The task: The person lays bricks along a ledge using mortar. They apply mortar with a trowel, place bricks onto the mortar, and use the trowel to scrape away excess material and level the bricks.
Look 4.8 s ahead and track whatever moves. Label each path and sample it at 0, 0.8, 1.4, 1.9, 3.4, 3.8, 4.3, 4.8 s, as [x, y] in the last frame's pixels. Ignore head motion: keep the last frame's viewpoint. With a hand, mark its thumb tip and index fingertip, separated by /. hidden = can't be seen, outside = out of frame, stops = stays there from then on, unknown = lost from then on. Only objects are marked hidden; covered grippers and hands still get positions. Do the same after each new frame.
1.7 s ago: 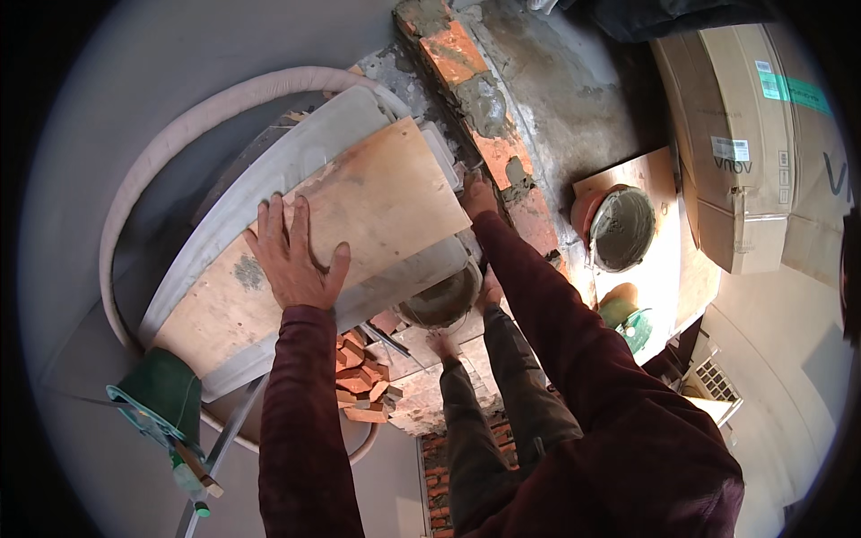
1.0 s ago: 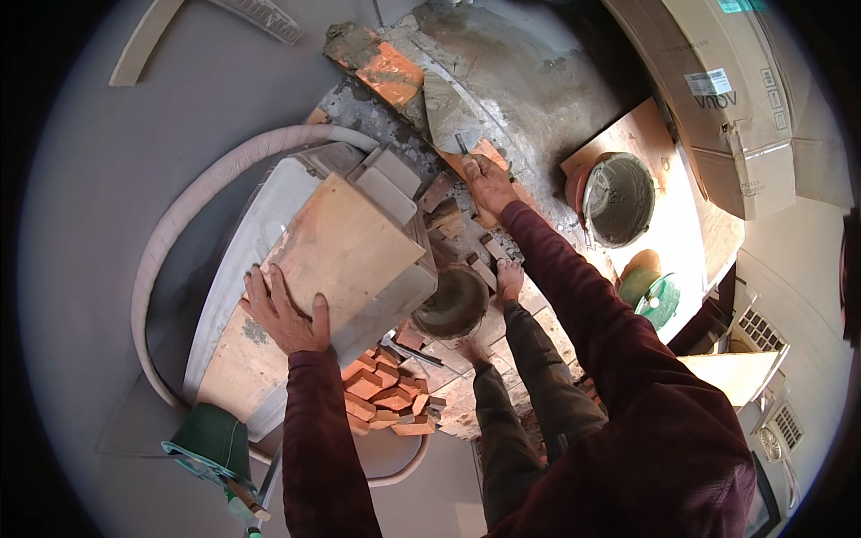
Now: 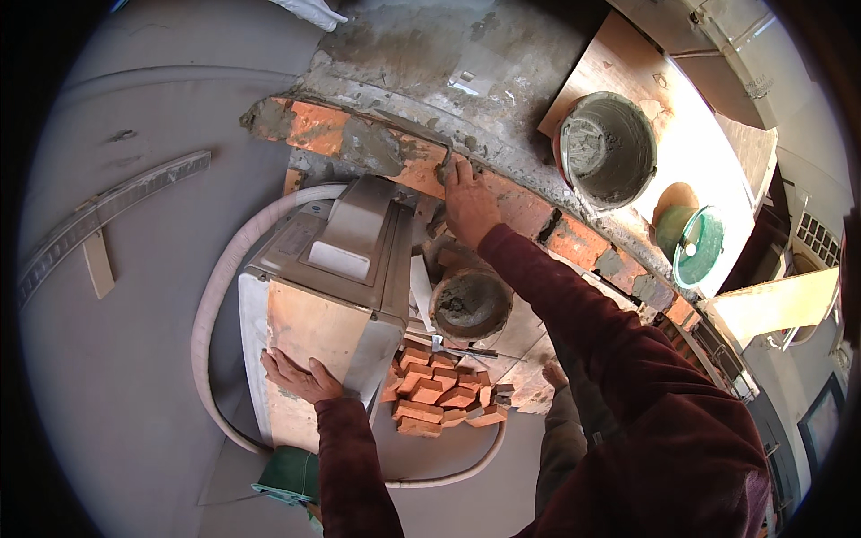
steel trowel with wooden handle: [448, 151] [418, 141] [512, 298] [484, 292] [517, 197] [475, 202] [468, 198] [448, 199]
left hand: [311, 359]/[274, 348] [317, 349]/[278, 341] [311, 336]/[271, 332] [312, 340]/[268, 332] [300, 345]/[266, 336] [304, 346]/[267, 337] stops
right hand: [453, 205]/[454, 170] [472, 174]/[472, 155] [546, 327]/[548, 318] [502, 308]/[507, 299] [524, 255]/[531, 240] [482, 228]/[478, 235] [470, 231]/[479, 228] [448, 229]/[442, 234]

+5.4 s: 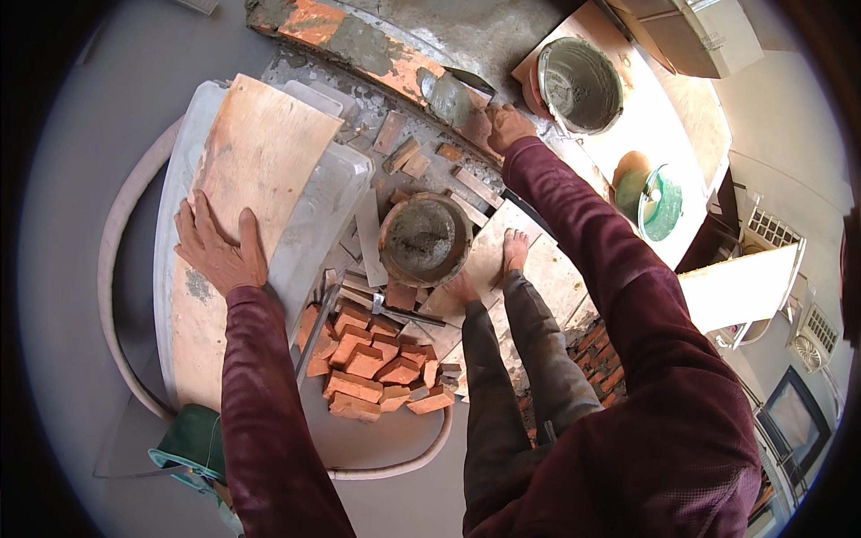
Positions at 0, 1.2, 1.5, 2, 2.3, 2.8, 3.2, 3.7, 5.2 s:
steel trowel with wooden handle: [475, 83] [444, 234] [451, 226] [434, 238] [440, 235] [556, 196] [534, 196] [535, 203] [507, 214]
left hand: [248, 211]/[202, 188] [247, 205]/[199, 183] [240, 207]/[193, 191] [238, 201]/[199, 179] [228, 206]/[190, 184] [217, 209]/[187, 189] [214, 210]/[184, 189] [217, 209]/[187, 190] [375, 271]/[350, 268]
right hand: [494, 131]/[492, 112] [462, 246]/[474, 240] [473, 244]/[482, 237] [472, 248]/[465, 240] [492, 241]/[475, 238] [575, 244]/[574, 225] [539, 240]/[545, 228] [530, 233]/[521, 238] [547, 245]/[547, 233]

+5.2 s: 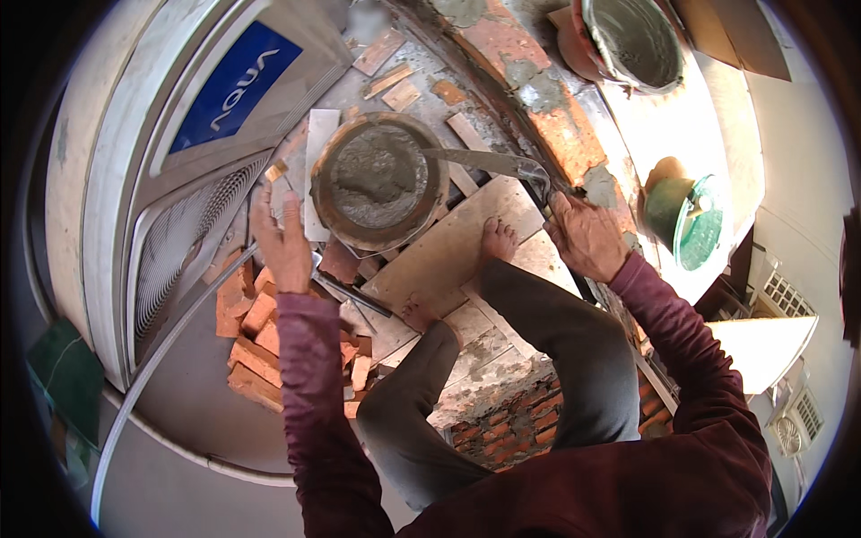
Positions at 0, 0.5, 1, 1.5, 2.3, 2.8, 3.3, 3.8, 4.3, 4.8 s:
steel trowel with wooden handle: [504, 165] [391, 157] [461, 184] [585, 115] [563, 167] [604, 156] [625, 130] [560, 182] [413, 143] [425, 185]
brownish mortar-coated bucket: [379, 180] [379, 178] [380, 180] [378, 183] [378, 183] [378, 183] [378, 183] [378, 183] [386, 183] [429, 209]
left hand: [284, 195]/[260, 189] [341, 199]/[328, 181] [334, 205]/[319, 185] unknown
right hand: [555, 224]/[558, 207] [431, 169]/[435, 163] [499, 208]/[508, 212] [590, 176]/[601, 167] [565, 193]/[553, 198] [600, 200]/[603, 202] [655, 171]/[652, 164] [566, 217]/[571, 220] [463, 159]/[468, 150] [454, 210]/[460, 203]

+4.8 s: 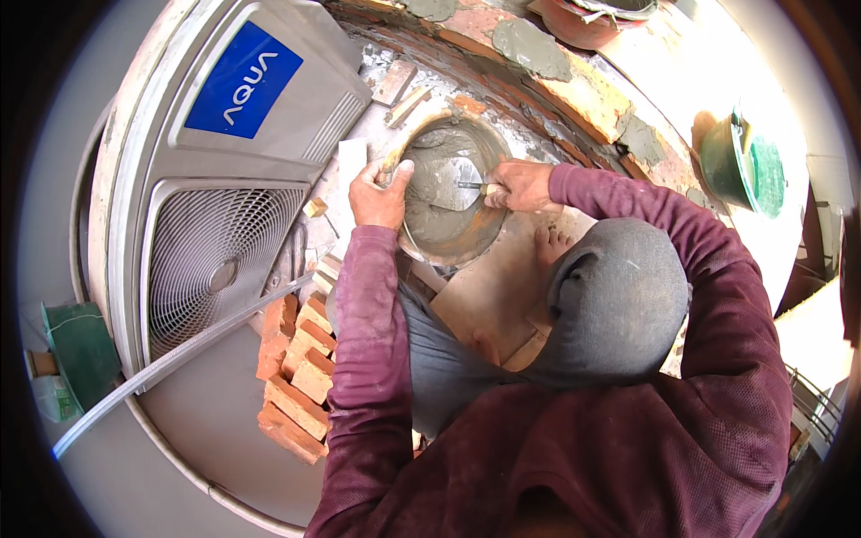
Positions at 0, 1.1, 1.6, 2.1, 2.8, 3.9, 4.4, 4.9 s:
steel trowel with wooden handle: [453, 184] [703, 164] [659, 194] [659, 181] [707, 179] [685, 276] [629, 237] [606, 245]
brownish mortar-coated bucket: [448, 186] [420, 180] [431, 179] [439, 178] [445, 175] [529, 208] [594, 259] [615, 263]
left hand: [407, 163]/[395, 159] [357, 156]/[346, 161] [373, 148]/[358, 149] [381, 145]/[363, 145] [391, 142]/[371, 140] [480, 164]/[454, 158] [579, 219]/[557, 200] [595, 212]/[581, 203]
right hand: [490, 205]/[497, 200] [690, 237]/[692, 237] [673, 234]/[661, 245] [673, 223]/[670, 226] [710, 235]/[715, 229] [689, 334]/[698, 338] [667, 290]/[674, 274] [613, 285]/[614, 275]

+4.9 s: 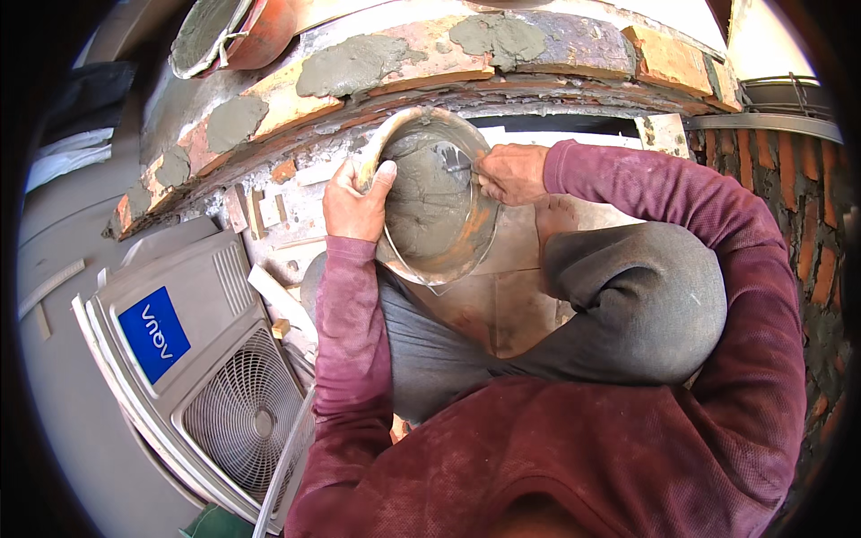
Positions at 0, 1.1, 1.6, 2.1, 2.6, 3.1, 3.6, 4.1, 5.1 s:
steel trowel with wooden handle: [451, 164] [692, 64] [673, 87] [631, 75] [646, 81] [635, 12] [664, 66] [586, 138] [511, 191]
brownish mortar-coated bucket: [428, 196] [395, 193] [392, 193] [394, 193] [395, 195] [399, 193] [435, 195] [484, 176] [436, 172]
left hand: [387, 167]/[377, 169] [325, 167]/[318, 190] [322, 167]/[315, 191] [326, 167]/[316, 192] [328, 169]/[318, 194] [333, 161]/[323, 186] [385, 169]/[367, 181] [443, 150]/[429, 150] [365, 138]/[364, 158]
right hand: [493, 190]/[491, 177] [716, 135]/[716, 119] [701, 134]/[696, 154] [658, 111]/[655, 137] [671, 123]/[665, 143] [689, 32]/[690, 32] [732, 95]/[735, 99] [646, 181]/[653, 167] [560, 224]/[556, 221]

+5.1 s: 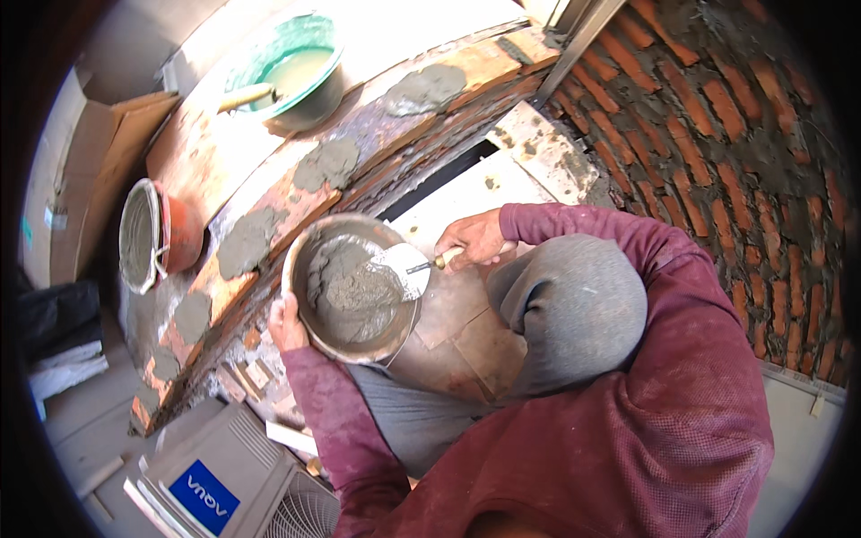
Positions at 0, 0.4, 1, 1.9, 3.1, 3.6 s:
steel trowel with wooden handle: [404, 272] [504, 115] [533, 83] [530, 66] [544, 43] [532, 20]
brownish mortar-coated bucket: [351, 288] [329, 306] stops
left hand: [286, 290]/[295, 305] [268, 315]/[277, 312] [267, 317]/[275, 312] [267, 317]/[277, 312] [274, 316]/[284, 324] [271, 316]/[283, 324]
right hand: [454, 272]/[455, 271] [539, 149]/[537, 165] [555, 118]/[559, 125] [548, 81]/[549, 99] [569, 66]/[575, 69] [574, 42]/[576, 42]

